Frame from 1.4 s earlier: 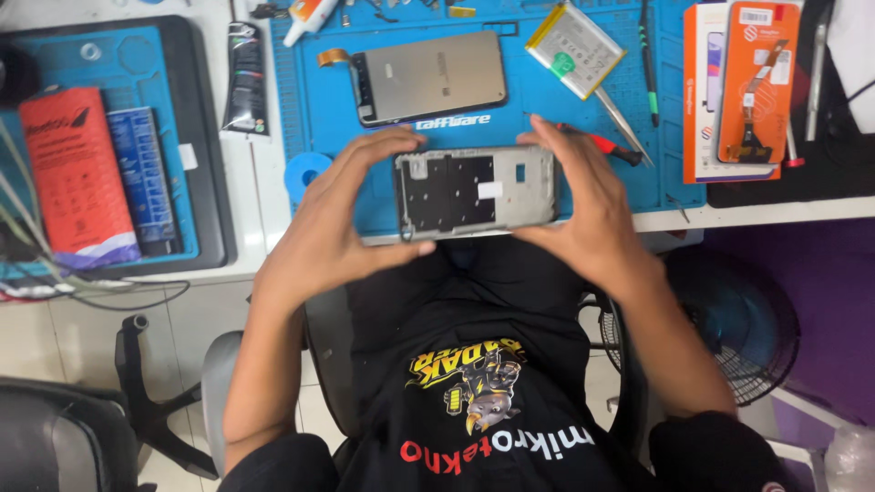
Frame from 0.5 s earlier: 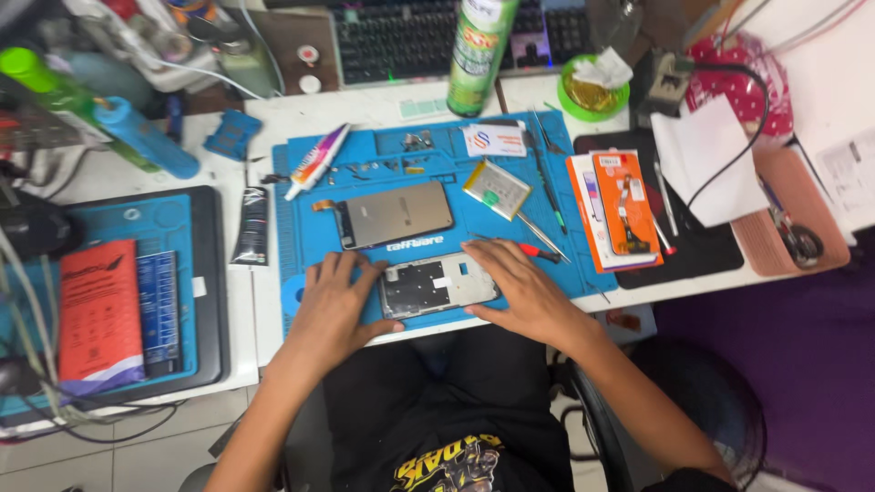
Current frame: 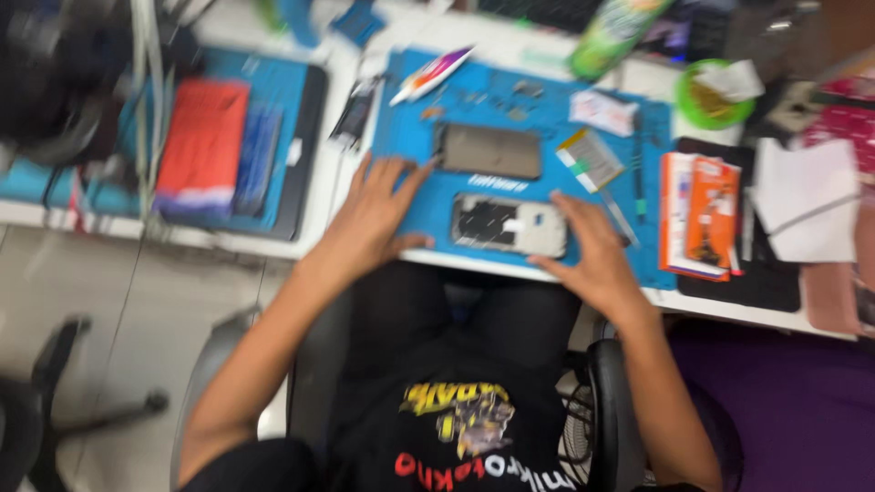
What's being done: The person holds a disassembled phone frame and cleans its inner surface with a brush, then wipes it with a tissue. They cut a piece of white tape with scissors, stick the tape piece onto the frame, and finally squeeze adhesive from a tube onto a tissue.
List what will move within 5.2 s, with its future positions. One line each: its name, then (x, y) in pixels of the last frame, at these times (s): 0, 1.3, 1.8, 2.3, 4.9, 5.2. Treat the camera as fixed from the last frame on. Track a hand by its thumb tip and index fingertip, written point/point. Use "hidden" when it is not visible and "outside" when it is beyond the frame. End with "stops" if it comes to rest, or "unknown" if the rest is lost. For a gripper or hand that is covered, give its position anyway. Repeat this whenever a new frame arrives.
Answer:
black adhesive tube: (355, 112) (355, 112) (355, 112) (355, 142) (655, 257) (629, 278)
small white tube cap: hidden hidden hidden hidden (629, 194) (574, 213)
right hand: (534, 261)/(556, 193) (508, 239)/(512, 189) (520, 246)/(525, 204) (536, 230)/(549, 228) (587, 285)/(620, 240) (591, 312)/(609, 283)

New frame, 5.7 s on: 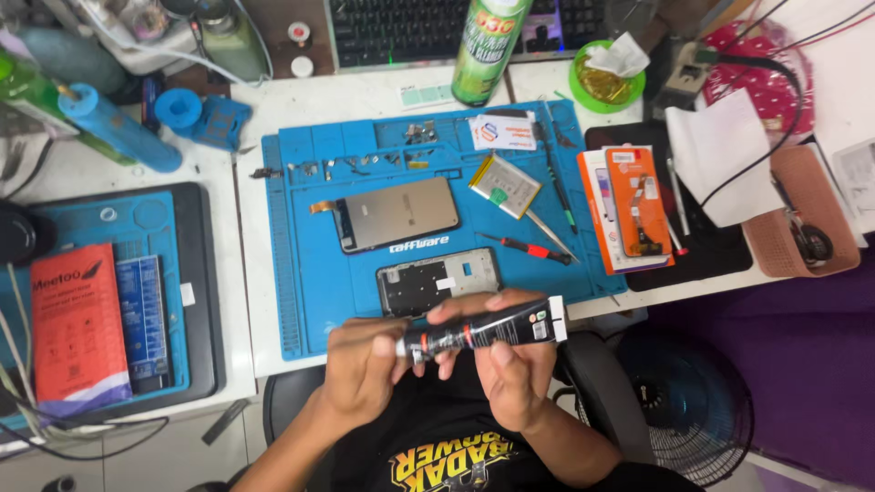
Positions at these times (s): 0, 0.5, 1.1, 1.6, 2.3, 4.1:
phone frame: (437, 282) (437, 282) (444, 282) (439, 285) (410, 274) (442, 291)
black adhesive tube: (489, 329) (594, 292) (542, 288) (557, 292) (577, 272) (738, 340)
small white tube cap: (402, 347) (359, 322) (332, 303) (309, 286) stops
left hand: (399, 329)/(409, 362) (350, 302)/(361, 339) (408, 333)/(381, 252) (451, 332)/(406, 242) (353, 307)/(358, 235) (685, 197)/(679, 192)
right hand: (510, 336)/(497, 291) (623, 300)/(593, 269) (570, 285)/(532, 271) (601, 288)/(549, 275) (618, 280)/(577, 255) (739, 342)/(717, 319)

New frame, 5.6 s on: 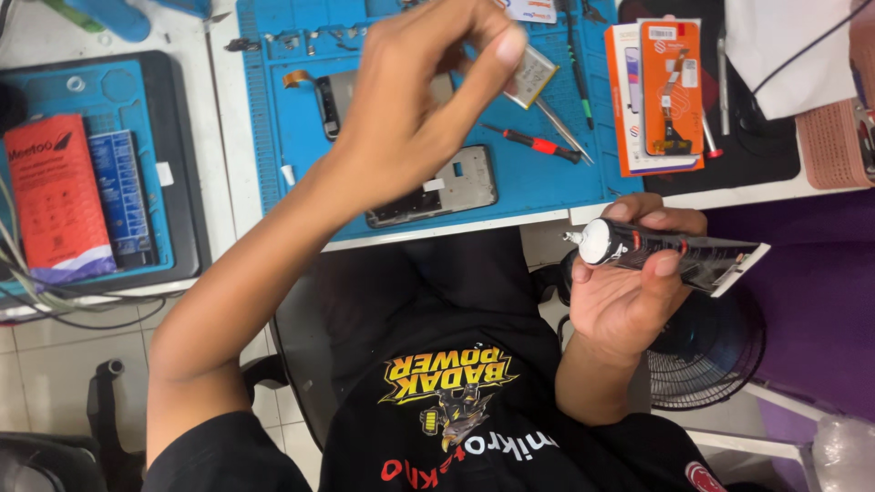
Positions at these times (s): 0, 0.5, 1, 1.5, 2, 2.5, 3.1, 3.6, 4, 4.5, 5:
black adhesive tube: (670, 256) (750, 293) (734, 269) (643, 254) (604, 250) (606, 248) (608, 232) (595, 250) (559, 268) (573, 245) (560, 279)
white tissue: (793, 55) (793, 73) (673, 50) (603, 242) (487, 249) (464, 247) (419, 226) (460, 240) (421, 223) (398, 277) (370, 267)
left hand: (511, 50)/(502, 56) (727, 50)/(731, 42) outside (525, 279)/(536, 225) (471, 264)/(467, 238) (468, 264)/(469, 254) (423, 212)/(387, 207) (470, 245)/(461, 225) (420, 222)/(409, 213) (463, 271)/(440, 231) (440, 239)/(434, 236)
right hand: (674, 263)/(651, 226) (766, 299)/(745, 263) (759, 276)/(730, 246) (621, 253)/(613, 208) (564, 246)/(567, 201) (557, 253)/(583, 222) (586, 231)/(592, 205) (560, 256)/(572, 223) (528, 276)/(556, 231) (560, 260)/(571, 218) (517, 291)/(562, 260)

